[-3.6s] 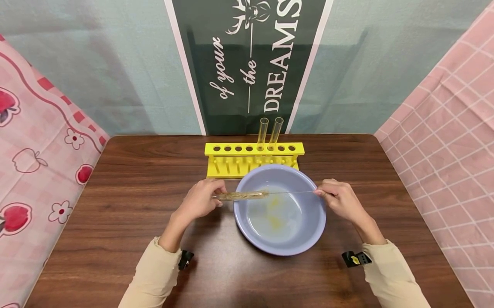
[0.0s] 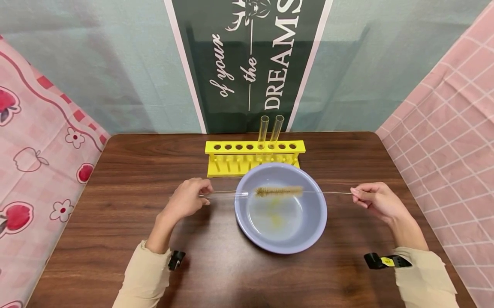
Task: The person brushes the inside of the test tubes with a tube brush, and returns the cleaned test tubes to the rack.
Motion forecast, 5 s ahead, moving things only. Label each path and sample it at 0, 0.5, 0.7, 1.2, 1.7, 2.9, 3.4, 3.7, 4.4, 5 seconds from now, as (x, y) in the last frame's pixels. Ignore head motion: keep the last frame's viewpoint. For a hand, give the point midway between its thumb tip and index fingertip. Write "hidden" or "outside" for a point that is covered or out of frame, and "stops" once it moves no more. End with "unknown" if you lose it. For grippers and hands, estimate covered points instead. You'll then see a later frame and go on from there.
clear glass test tube: (213, 195) (215, 195) (216, 195) (218, 195) (217, 195) (224, 193) (229, 193) (234, 194) (244, 197) (243, 193)
wire tube brush with tan bristles: (302, 191) (298, 193) (297, 193) (298, 192) (294, 192) (276, 190) (266, 191) (260, 193) (250, 197) (249, 193)
left hand: (214, 200) (216, 200) (218, 200) (219, 200) (218, 200) (225, 198) (234, 198) (240, 198) (247, 200) (247, 194)
right hand: (360, 197) (357, 198) (356, 197) (355, 198) (349, 199) (330, 197) (320, 197) (314, 200) (302, 202) (304, 201)

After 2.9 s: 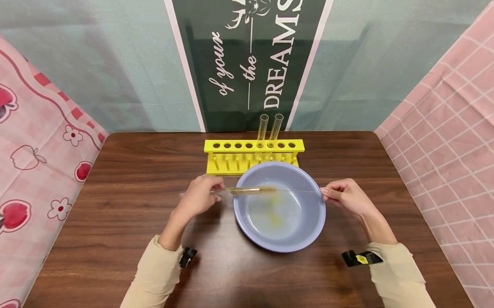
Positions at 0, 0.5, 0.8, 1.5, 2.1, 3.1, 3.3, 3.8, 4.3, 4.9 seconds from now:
clear glass test tube: (223, 192) (228, 191) (234, 193) (243, 196) (242, 192) stops
wire tube brush with tan bristles: (276, 189) (265, 190) (259, 192) (249, 195) (248, 192) stops
left hand: (224, 197) (233, 197) (240, 197) (246, 198) (246, 193) (249, 189) (249, 191) (245, 195) (245, 199) (244, 200)
right hand: (329, 196) (319, 195) (313, 199) (301, 201) (303, 200) (302, 196) (301, 197) (299, 197) stops

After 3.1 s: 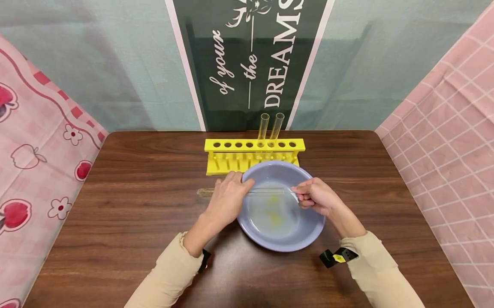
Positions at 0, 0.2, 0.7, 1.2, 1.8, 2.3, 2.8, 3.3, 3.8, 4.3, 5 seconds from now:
left hand: (250, 189) (249, 190) (246, 195) (246, 198) (245, 199) (244, 198) (244, 197) (243, 196) (242, 195) (244, 198) (244, 199)

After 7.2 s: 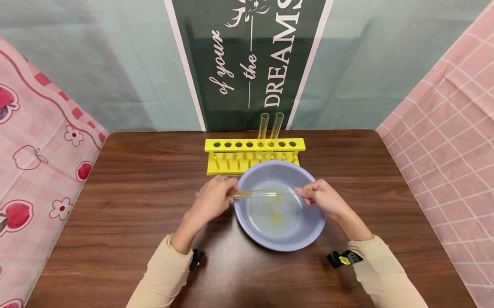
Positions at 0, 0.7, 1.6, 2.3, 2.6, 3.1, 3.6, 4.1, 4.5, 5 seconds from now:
wire tube brush with tan bristles: (251, 194) (253, 193) (255, 193) (258, 193) (259, 193) (262, 193) (265, 192) (266, 193) (267, 194) (270, 193)
left hand: (237, 198) (235, 195) (230, 197) (231, 199) (231, 198) (231, 198) (231, 197) (230, 200) stops
right hand: (309, 199) (313, 198) (313, 199) (315, 195) (318, 199) (324, 197) (328, 196) (325, 197) (324, 195) (328, 197)

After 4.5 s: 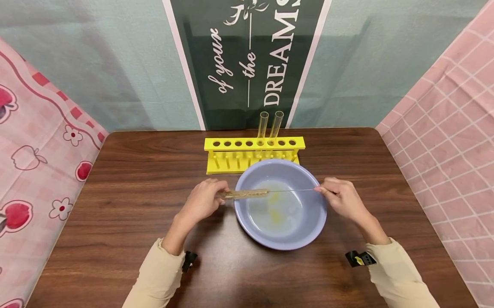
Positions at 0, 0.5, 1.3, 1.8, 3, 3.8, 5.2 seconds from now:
clear glass test tube: (228, 195) (227, 195) (225, 196) (222, 196) (211, 194) (204, 194) (212, 197)
wire tube brush with tan bristles: (267, 192) (270, 192) (276, 194) (277, 193) (286, 191) (298, 190) (290, 194)
left hand: (229, 200) (227, 200) (224, 199) (221, 199) (208, 198) (202, 199) (212, 201)
right hand: (324, 193) (328, 195) (336, 197) (334, 196) (350, 198) (361, 199) (350, 202)

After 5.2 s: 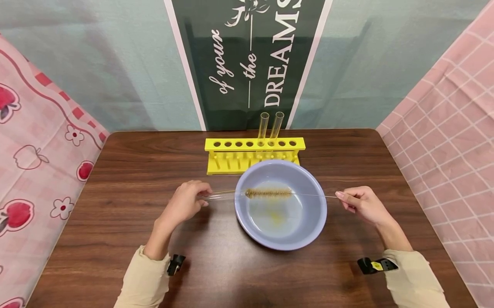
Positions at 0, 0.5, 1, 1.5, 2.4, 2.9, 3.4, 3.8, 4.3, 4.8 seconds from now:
clear glass test tube: (212, 197) (214, 201) (227, 199) (244, 204) (248, 199) (246, 190) (245, 176) (241, 177) stops
wire tube brush with tan bristles: (290, 194) (289, 197) (267, 196) (247, 204) (253, 198) (253, 190) (251, 176) (252, 177) (254, 175) (258, 175)
left hand: (212, 201) (215, 204) (226, 203) (247, 208) (248, 202) (248, 192) (247, 180) (244, 183) (240, 179) (238, 177)
right hand: (350, 203) (348, 204) (325, 202) (302, 210) (311, 200) (310, 196) (310, 183) (310, 180) (315, 178) (320, 176)

